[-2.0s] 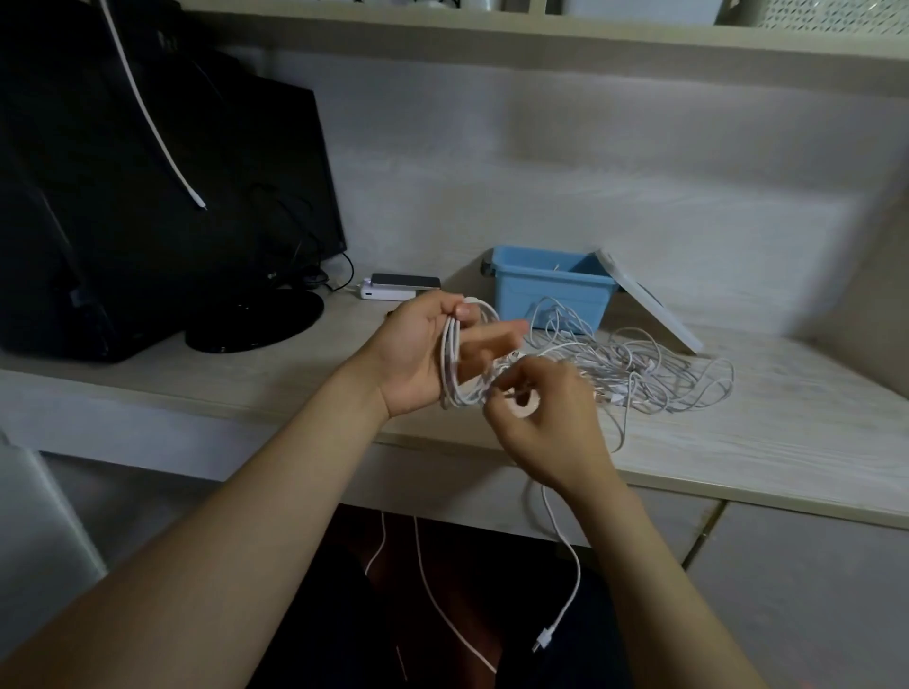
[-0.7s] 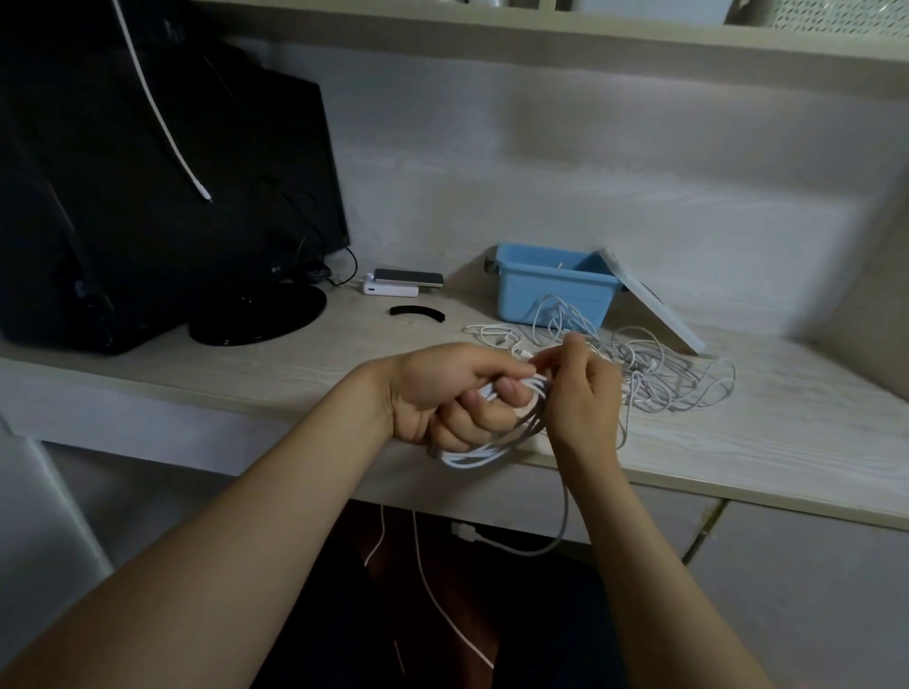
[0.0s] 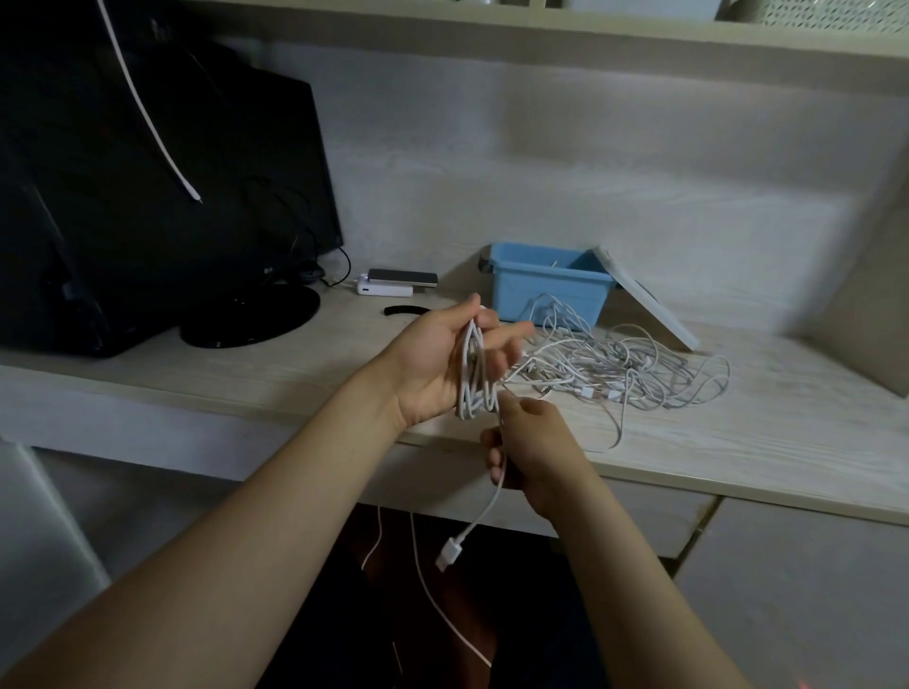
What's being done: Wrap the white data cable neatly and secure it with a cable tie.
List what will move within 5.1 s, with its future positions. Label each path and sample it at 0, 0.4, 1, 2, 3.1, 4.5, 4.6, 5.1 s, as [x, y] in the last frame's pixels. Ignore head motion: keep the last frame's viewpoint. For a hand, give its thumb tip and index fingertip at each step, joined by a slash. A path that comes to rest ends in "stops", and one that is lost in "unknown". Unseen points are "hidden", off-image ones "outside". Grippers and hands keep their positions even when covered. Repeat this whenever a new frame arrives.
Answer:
long white USB cable: [474, 369] [460, 346] [447, 333] [478, 347] [417, 279] [426, 294] stops
curved stack of black velcro ties: [406, 308] [406, 308] [406, 308] [406, 308] hidden [451, 279] stops
left hand: [484, 300]/[485, 328] [442, 289]/[457, 298] [505, 319]/[498, 336] [485, 333]/[497, 311] [431, 283]/[430, 289] [448, 291]/[451, 297] stops
right hand: [505, 397]/[487, 417] [477, 424]/[468, 401] [464, 382]/[457, 417] [495, 278]/[496, 277] [455, 296]/[457, 285] [450, 295]/[449, 294] [450, 294]/[448, 297] [454, 298]/[453, 307]

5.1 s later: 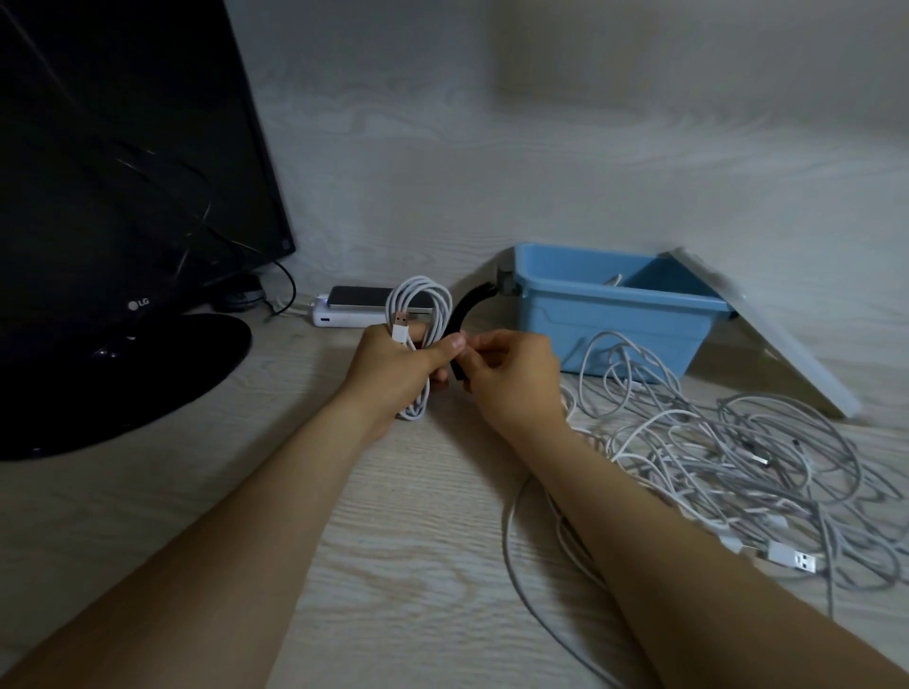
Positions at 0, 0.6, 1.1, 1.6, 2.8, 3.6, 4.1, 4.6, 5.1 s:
long white USB cable: [418, 335] [413, 333] [397, 324] [423, 323] [487, 358] [492, 344] [469, 316] [477, 324] [478, 313]
black velcro cable tie: [462, 310] [459, 310] [487, 318] [479, 313] [474, 326] [457, 312] [447, 304] [473, 341] [453, 308]
curved stack of black velcro ties: [459, 313] [453, 316] [432, 348] [458, 356] hidden hidden hidden hidden hidden
left hand: [457, 335]/[454, 340] [456, 328]/[448, 339] [421, 339]/[403, 357] [448, 322]/[451, 338] [512, 406]/[527, 373] [483, 339]/[500, 356] [453, 322]/[468, 334] [454, 329]/[463, 343] [453, 302]/[459, 332]
right hand: [460, 341]/[458, 356] [475, 339]/[476, 346] [511, 331]/[483, 311] [510, 322]/[488, 305] [494, 309]/[524, 326] [508, 288]/[521, 327] [476, 323]/[472, 318] [464, 333]/[468, 340] [466, 323]/[469, 358]

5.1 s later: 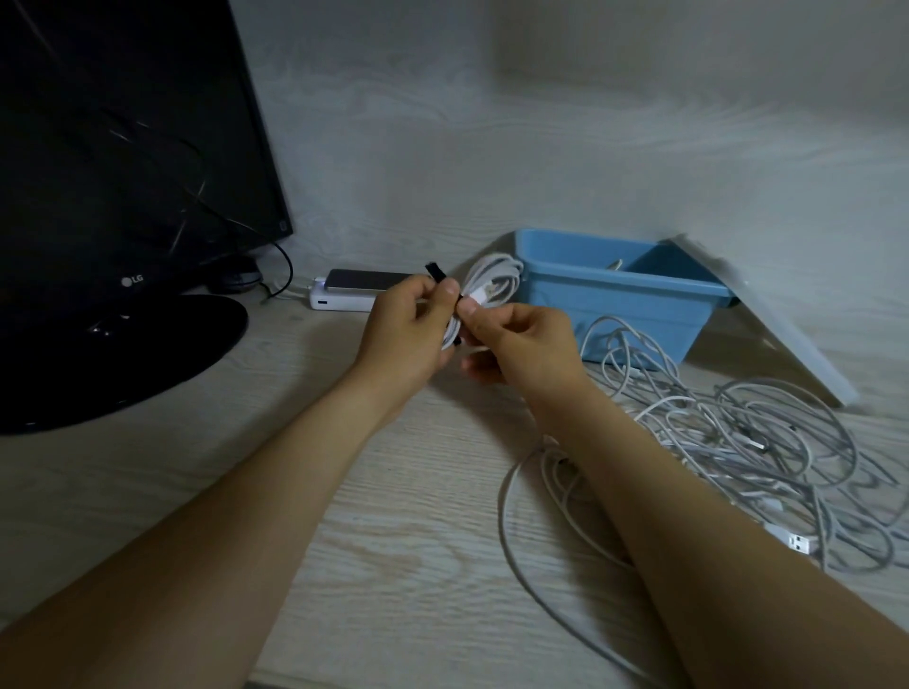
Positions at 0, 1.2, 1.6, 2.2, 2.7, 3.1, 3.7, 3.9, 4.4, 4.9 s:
long white USB cable: [477, 294] [498, 338] [468, 336] [470, 334] [469, 334] [457, 335] [461, 338] [464, 336] [591, 226] hidden
black velcro cable tie: [452, 288] [482, 316] [485, 326] [493, 324] [483, 340] [474, 344] [465, 334] [474, 330] [609, 223] hidden
left hand: [452, 283]/[458, 313] [481, 323]/[493, 308] [484, 334]/[492, 323] [490, 348]/[488, 321] [484, 334]/[478, 336] [474, 322]/[466, 339] [429, 287]/[447, 332] [472, 289]/[468, 332] [534, 369]/[525, 357] [467, 355]/[436, 356]
right hand: [464, 304]/[468, 340] [502, 308]/[491, 299] [496, 305]/[488, 305] [509, 297]/[500, 298] [484, 302]/[494, 306] [487, 313]/[478, 318] [455, 349]/[463, 327] [489, 348]/[476, 327] [619, 248]/[607, 235] [592, 278]/[595, 255]

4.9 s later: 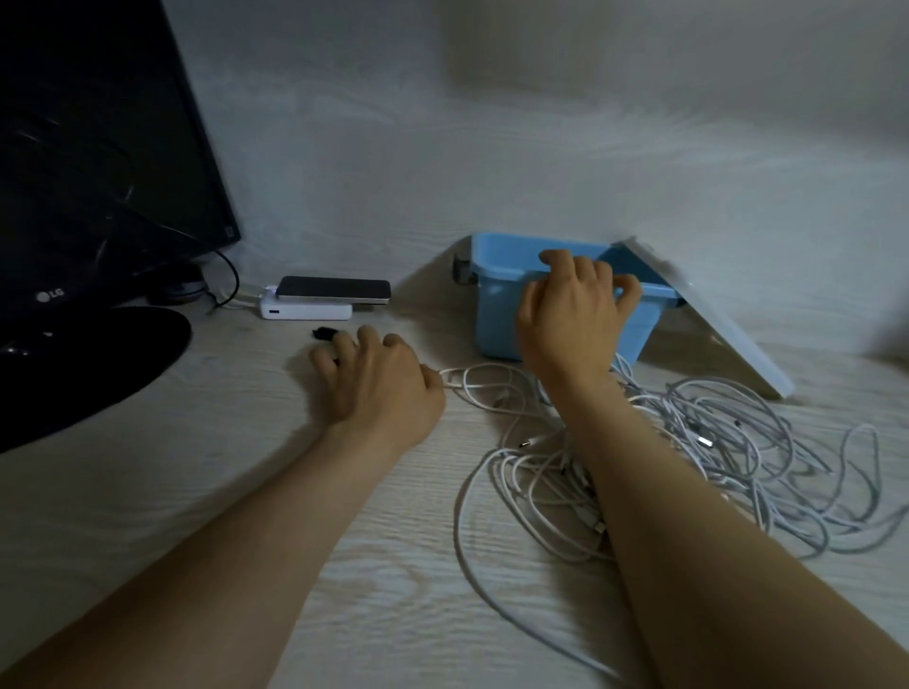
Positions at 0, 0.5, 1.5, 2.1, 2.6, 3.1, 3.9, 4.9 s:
short white USB cable: [474, 571] [474, 571] [534, 549] [431, 429] [566, 619] [586, 554] [449, 397] [451, 345]
tangled pile of white cables: [668, 452] [669, 467] [698, 456] [684, 460] [708, 453] [708, 456] [683, 461] [692, 462]
left hand: [425, 363]/[394, 365] [538, 448]/[515, 421] [487, 452]/[481, 423] [341, 377]/[401, 358] [650, 574]/[556, 498] [651, 541]/[660, 541] [424, 310]/[412, 310] [450, 300]/[464, 327]
right hand: [547, 283]/[549, 260] [523, 331]/[523, 347] [599, 404]/[596, 409] [577, 424]/[555, 368] [571, 378]/[573, 410] [639, 304]/[584, 346] [564, 432]/[560, 425] [607, 366]/[597, 379]

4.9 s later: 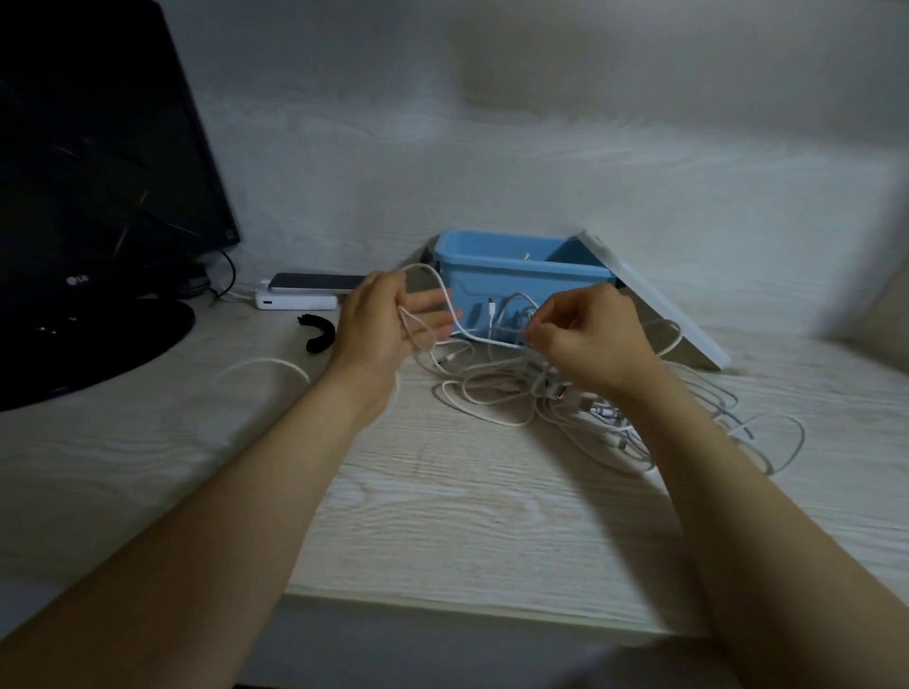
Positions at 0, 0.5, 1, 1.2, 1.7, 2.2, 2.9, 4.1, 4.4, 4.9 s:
short white USB cable: [405, 313] [445, 383] [432, 368] [412, 377] [448, 316] [473, 322] [451, 351] [450, 359] [449, 363] [425, 364]
left hand: [404, 276]/[414, 297] [511, 409]/[474, 379] [466, 325]/[464, 348] [440, 282]/[447, 303] [429, 321]/[432, 276] [465, 279]/[474, 307] [465, 330]/[482, 327] [453, 280]/[458, 304] [475, 315]/[485, 317] [443, 303]/[467, 308]
right hand: [539, 330]/[530, 341] [548, 308]/[556, 333] [523, 369]/[488, 359] [456, 381]/[461, 325] [498, 303]/[494, 289] [517, 283]/[503, 276] [508, 291]/[502, 284] [484, 314]/[476, 309] [498, 303]/[482, 307] [413, 397]/[447, 346]

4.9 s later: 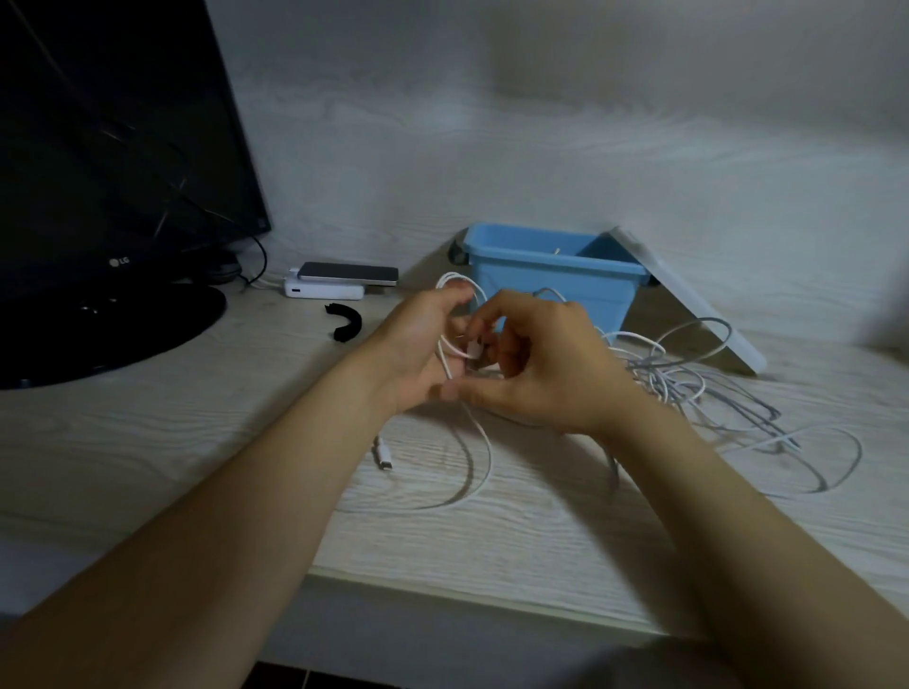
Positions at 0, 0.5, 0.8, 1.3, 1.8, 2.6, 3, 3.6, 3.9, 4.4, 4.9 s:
short white USB cable: [454, 355] [464, 347] [474, 321] [476, 325] [485, 343] [482, 349] [506, 325] [454, 349] [451, 340] [452, 317] [475, 303]
left hand: [473, 295]/[497, 301] [463, 296]/[504, 309] [473, 251]/[496, 281] [493, 278]/[491, 291] [473, 263]/[485, 298] [455, 249]/[478, 281] [490, 283]/[488, 330] [449, 247]/[438, 271] [448, 249]/[447, 278] [432, 244]/[438, 273] [465, 258]/[488, 289]
right hand: [443, 387]/[478, 338] [481, 373]/[462, 348] [500, 310]/[502, 321] [512, 308]/[499, 322] [516, 305]/[486, 314] [482, 368]/[467, 385] [525, 303]/[521, 315] [484, 365]/[473, 352] [512, 345]/[506, 307] [527, 285]/[530, 322] [486, 305]/[494, 351]

